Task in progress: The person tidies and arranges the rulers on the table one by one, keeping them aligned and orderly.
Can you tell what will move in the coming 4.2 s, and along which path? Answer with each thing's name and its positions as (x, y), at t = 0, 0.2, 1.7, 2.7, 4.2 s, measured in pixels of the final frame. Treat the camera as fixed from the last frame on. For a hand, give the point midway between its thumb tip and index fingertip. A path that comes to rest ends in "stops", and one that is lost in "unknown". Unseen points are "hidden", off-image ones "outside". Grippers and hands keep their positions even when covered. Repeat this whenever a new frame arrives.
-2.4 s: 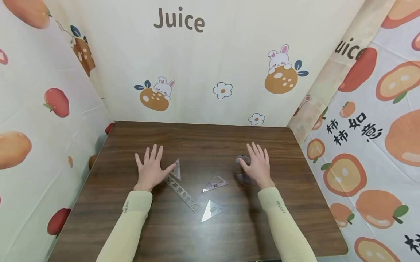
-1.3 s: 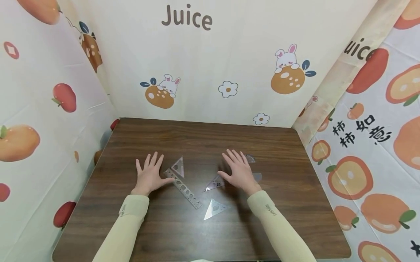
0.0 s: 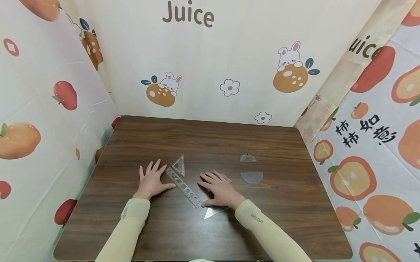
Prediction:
straight stencil ruler: (184, 187) (184, 187) (184, 179) (182, 166) (175, 146)

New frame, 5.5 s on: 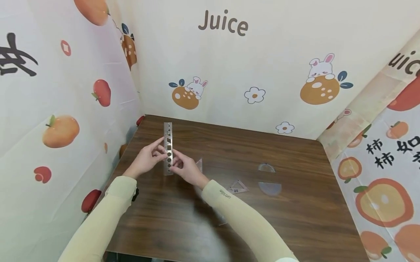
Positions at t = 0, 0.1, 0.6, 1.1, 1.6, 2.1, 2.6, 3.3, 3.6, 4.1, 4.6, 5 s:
straight stencil ruler: (168, 148) (165, 148) (156, 152) (154, 157) (156, 159) stops
left hand: (165, 147) (162, 146) (152, 149) (149, 155) (152, 158) (152, 158) (152, 159) (151, 160) (152, 160) (152, 156) (162, 152) (169, 151)
right hand: (169, 159) (166, 158) (155, 160) (150, 164) (152, 167) (154, 167) (152, 169) (154, 168) (154, 168) (167, 160) (183, 153) (191, 150)

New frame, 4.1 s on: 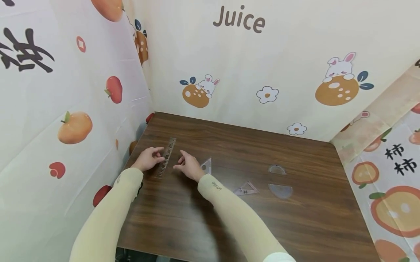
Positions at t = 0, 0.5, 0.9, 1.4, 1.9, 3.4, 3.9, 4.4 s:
left hand: (162, 154) (172, 151) (179, 149) (191, 155) (199, 163) (206, 172) stops
right hand: (177, 159) (193, 152) (202, 149) (209, 148) (212, 151) (214, 156) (215, 159) (216, 163)

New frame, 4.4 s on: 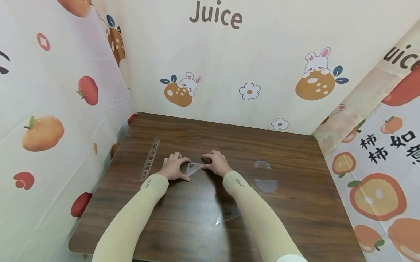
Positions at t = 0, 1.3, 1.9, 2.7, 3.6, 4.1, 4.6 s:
pinkish isosceles set square: (193, 168) (193, 168) (193, 169) (192, 163) (181, 160) (175, 166) (173, 174)
left hand: (190, 171) (187, 173) (189, 174) (186, 167) (173, 164) (166, 170) (164, 179)
right hand: (201, 162) (201, 168) (201, 168) (199, 165) (188, 164) (182, 171) (179, 178)

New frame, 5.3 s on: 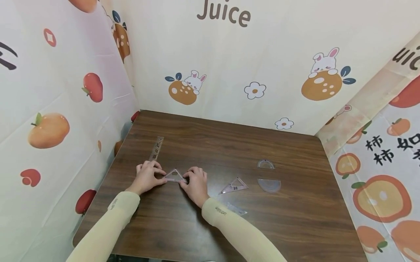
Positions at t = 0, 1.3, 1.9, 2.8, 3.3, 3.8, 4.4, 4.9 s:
left hand: (165, 180) (159, 181) (159, 181) (157, 179) stops

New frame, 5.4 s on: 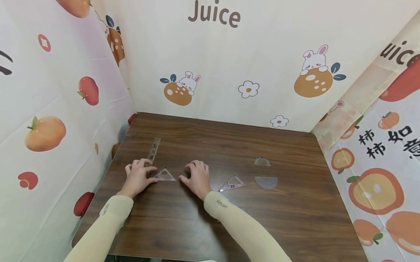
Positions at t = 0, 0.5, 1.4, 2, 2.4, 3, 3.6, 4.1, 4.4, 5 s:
left hand: (156, 175) (170, 172) (203, 177) (215, 185) (221, 197) (224, 209) stops
right hand: (182, 173) (197, 168) (226, 170) (237, 180) (239, 189) (240, 204) stops

